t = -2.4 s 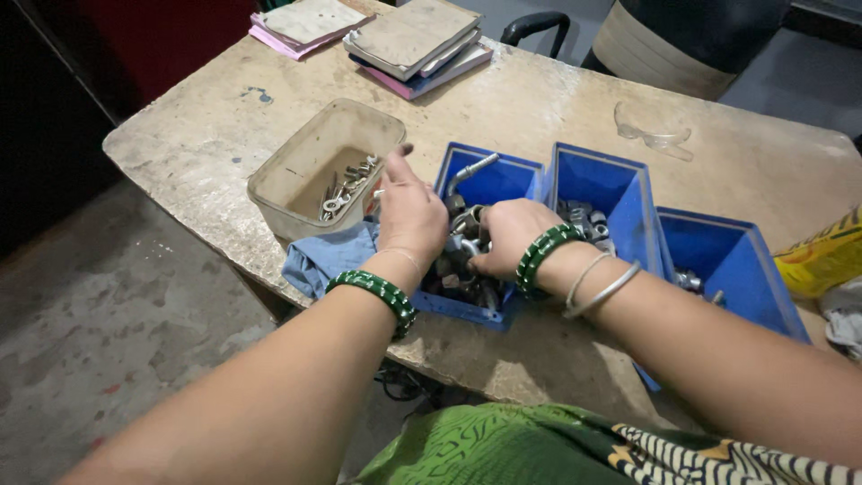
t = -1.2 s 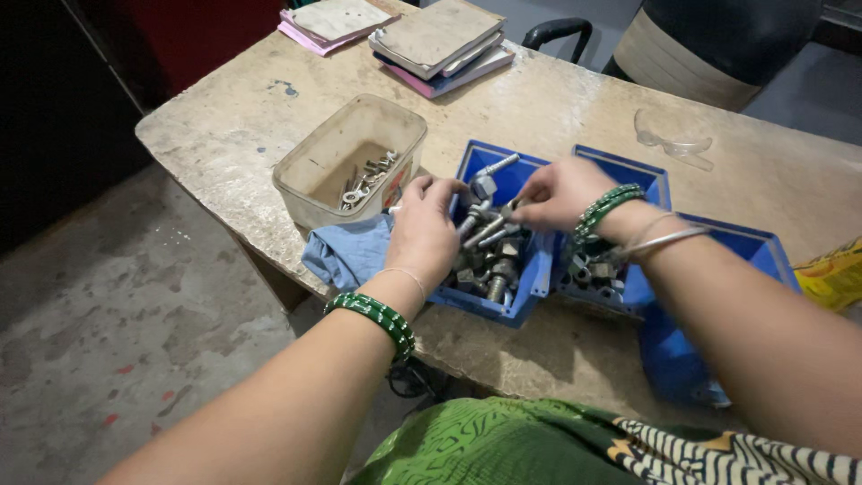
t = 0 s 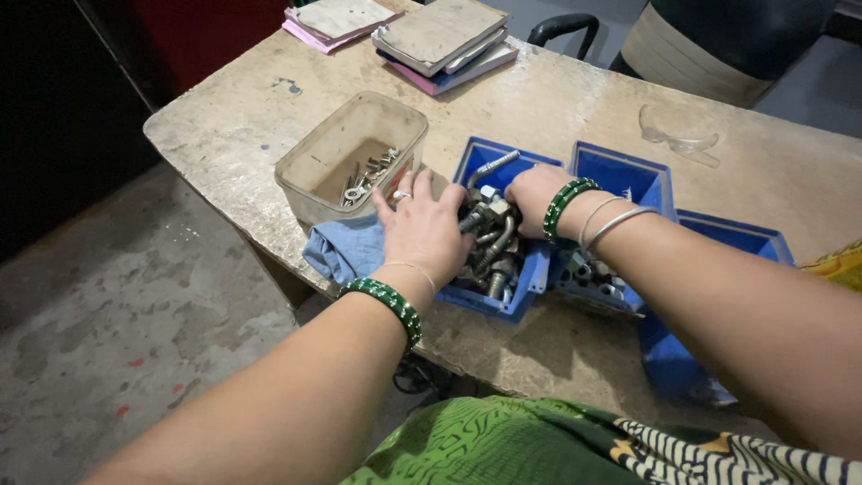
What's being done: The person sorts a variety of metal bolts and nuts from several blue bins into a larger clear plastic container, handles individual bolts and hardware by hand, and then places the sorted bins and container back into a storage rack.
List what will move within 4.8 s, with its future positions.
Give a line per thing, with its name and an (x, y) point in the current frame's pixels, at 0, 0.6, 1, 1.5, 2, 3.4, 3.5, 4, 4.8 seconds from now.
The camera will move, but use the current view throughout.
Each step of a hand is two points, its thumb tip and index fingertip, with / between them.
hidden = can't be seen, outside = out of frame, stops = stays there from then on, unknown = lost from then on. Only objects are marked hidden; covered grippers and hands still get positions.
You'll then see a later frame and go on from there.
large straight hex fitting: hidden hidden hidden hidden hidden (490, 192) (488, 191) (471, 164) (471, 165)
barbed fitting with silver nut: hidden hidden hidden (492, 217) (520, 164) hidden hidden hidden hidden
left hand: (468, 240)/(459, 198) (500, 242)/(448, 191) (487, 225)/(462, 209) (468, 176)/(466, 173) (496, 188)/(493, 178) (491, 166)/(499, 166) (489, 158)/(497, 169) (458, 133)/(473, 139) (456, 135)/(471, 144)
right hand: (525, 228)/(519, 213) (522, 213)/(511, 206) (514, 215)/(497, 208) (516, 230)/(518, 215) (542, 170)/(547, 169) (543, 208)/(551, 195) (547, 220)/(547, 204) (496, 303)/(511, 293) (547, 207)/(542, 197)

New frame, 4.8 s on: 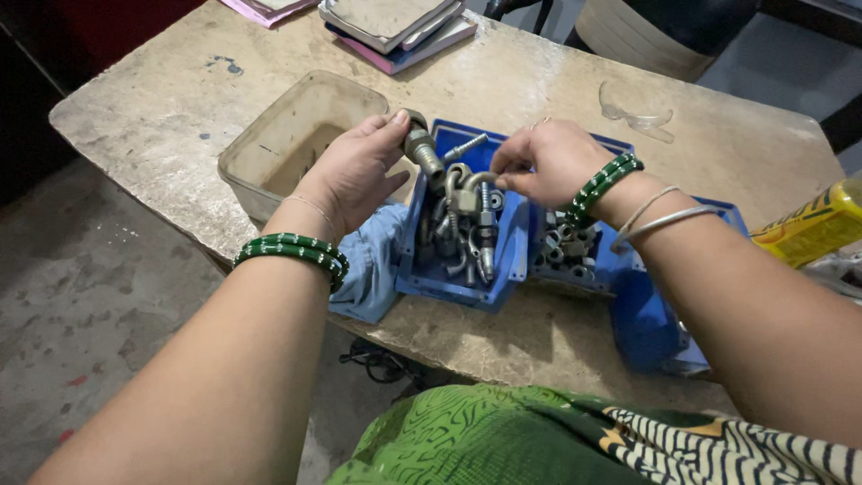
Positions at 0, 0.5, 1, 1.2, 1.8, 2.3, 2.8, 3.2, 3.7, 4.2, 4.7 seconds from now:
long bent silver hose fitting: (463, 147) (463, 147) (463, 147) (463, 147) (463, 147) (463, 147) (463, 147) (463, 147) (463, 147) (463, 147) (487, 148)
slim brass-coloured fitting: hidden hidden hidden hidden hidden hidden hidden hidden (472, 164) (481, 199) hidden
left hand: (403, 114)/(419, 124) (407, 122)/(421, 129) (403, 121)/(417, 130) (393, 119)/(406, 128) (396, 120)/(407, 132) (389, 118)/(402, 130) (394, 117)/(408, 123) (396, 119)/(411, 128) (405, 132)/(418, 135) (465, 213)/(451, 193) (473, 197)/(442, 146)
right hand: (502, 182)/(495, 173) (500, 206)/(486, 210) (481, 200)/(492, 174) (507, 187)/(512, 188) (504, 212)/(509, 197) (493, 195)/(481, 194) (460, 225)/(451, 210) (428, 241)/(443, 229) (477, 193)/(472, 195) (481, 182)/(480, 204) (505, 145)/(513, 138)

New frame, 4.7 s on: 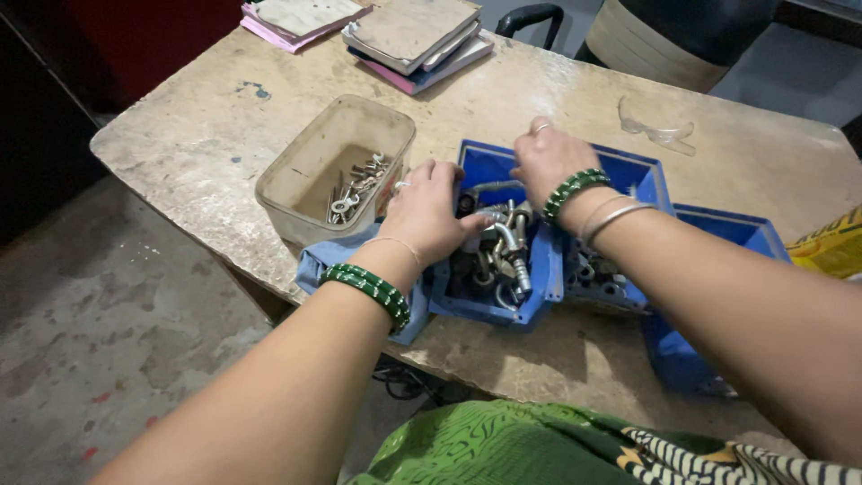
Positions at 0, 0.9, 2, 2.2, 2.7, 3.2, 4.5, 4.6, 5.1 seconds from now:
long bent silver hose fitting: (493, 187) (525, 167) hidden hidden hidden hidden hidden hidden hidden
thin silver pipe fitting: hidden hidden hidden hidden hidden (487, 174) (709, 224) hidden hidden
left hand: (484, 225)/(455, 175) (493, 249)/(418, 152) (463, 198)/(443, 174) (463, 197)/(444, 173) (463, 199)/(446, 181) (462, 193)/(444, 168) (622, 227)/(609, 185) (644, 254)/(615, 211) (694, 312)/(623, 216)
right hand: (518, 173)/(525, 166) (532, 179)/(530, 159) (468, 206)/(491, 197) (478, 205)/(491, 199) (470, 203)/(485, 193) (499, 163)/(505, 161) (702, 235)/(704, 236) (700, 237)/(695, 228) (694, 312)/(655, 296)

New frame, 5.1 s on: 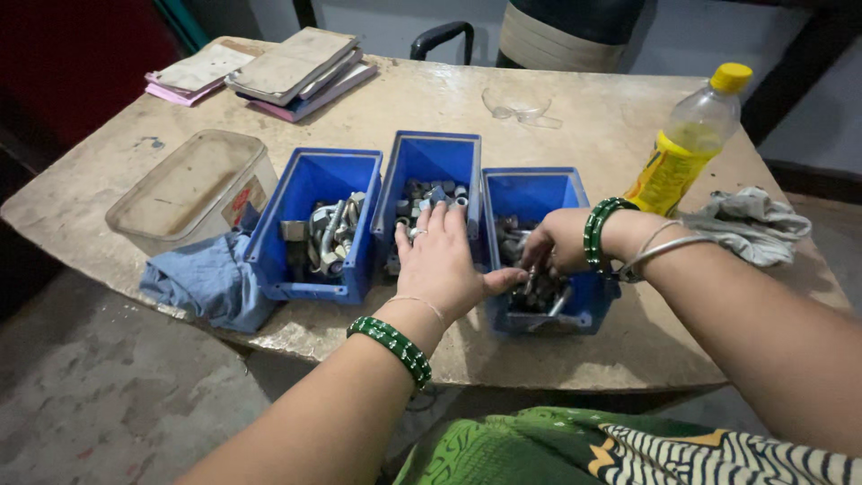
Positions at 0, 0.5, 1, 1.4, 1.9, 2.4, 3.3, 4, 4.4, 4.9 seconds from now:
blue bin of hex nuts: (431, 202) (431, 202) (431, 202) (431, 202) (431, 202) (431, 202) (431, 202) (431, 202) (455, 228) (423, 262)
blue bin of bent hose fittings: (319, 225) (319, 225) (334, 254) (313, 246) (305, 253) (308, 248) (333, 244) (290, 226) stops
short dark hex fitting: hidden hidden hidden hidden (327, 195) (321, 213) hidden hidden hidden hidden
left hand: (520, 282)/(453, 205) (366, 226)/(351, 199) (310, 243)/(292, 232) (275, 216)/(290, 234) (268, 222)/(285, 240) (274, 227)/(278, 243) (292, 237)/(280, 238) (414, 212)/(392, 195) (414, 246)/(412, 234) (386, 285)/(369, 266)
right hand: (554, 282)/(524, 273) (513, 208)/(499, 197) (392, 233)/(409, 217) (311, 277)/(304, 228) (331, 207)/(334, 183) (337, 217)/(332, 200) (500, 222)/(500, 194) (544, 260)/(550, 242) (510, 234)/(527, 223) (479, 278)/(503, 236)

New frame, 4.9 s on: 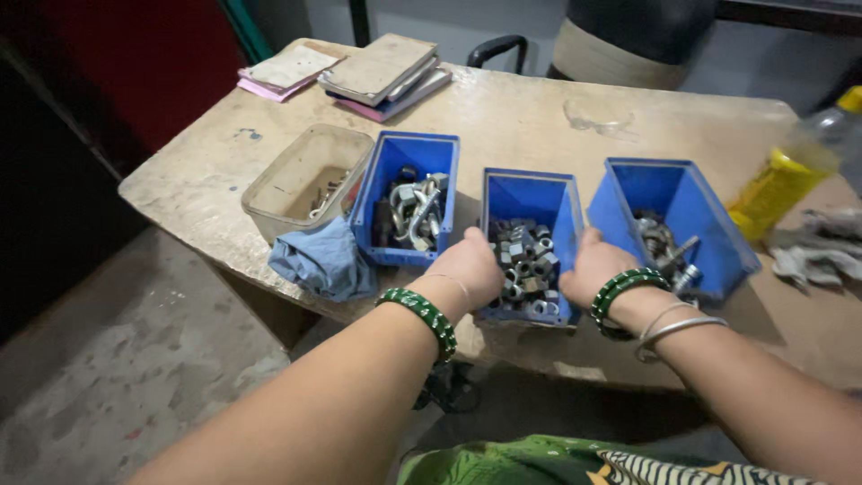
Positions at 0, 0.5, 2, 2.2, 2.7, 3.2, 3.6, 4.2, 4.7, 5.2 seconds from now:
blue bin of hex nuts: (528, 248) (534, 278) outside outside hidden outside outside outside outside outside
left hand: (490, 265)/(473, 246) (493, 301)/(475, 280) outside outside unknown
right hand: (573, 274)/(600, 237) (577, 306)/(608, 266) outside outside outside outside outside outside outside outside

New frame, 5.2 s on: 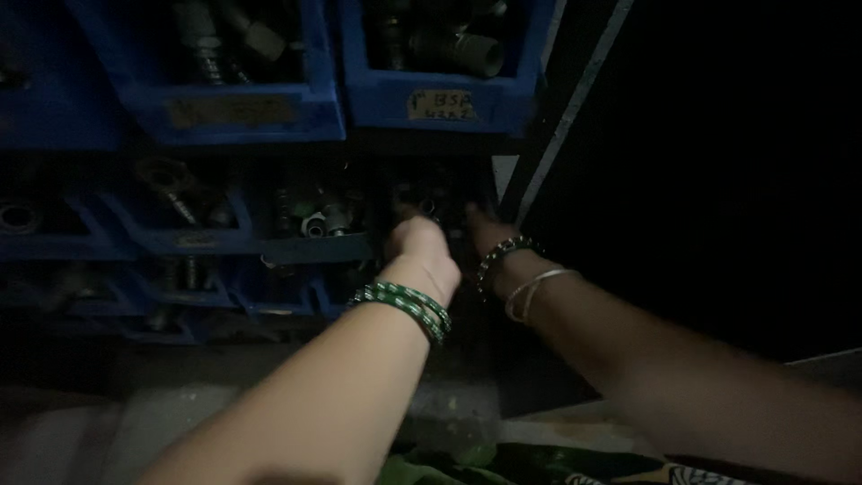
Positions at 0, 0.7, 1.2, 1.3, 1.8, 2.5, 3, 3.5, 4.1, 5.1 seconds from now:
blue bin of hex nuts: (438, 205) (432, 206) (425, 186) (421, 187) hidden hidden hidden hidden hidden hidden
left hand: (399, 219)/(410, 234) (398, 223)/(411, 221) (421, 204)/(422, 215) (415, 208)/(419, 211) (498, 268)/(476, 240) unknown
right hand: (472, 206)/(469, 231) (483, 200)/(474, 220) (456, 226)/(449, 241) (458, 240)/(448, 254) (557, 299)/(541, 291) unknown

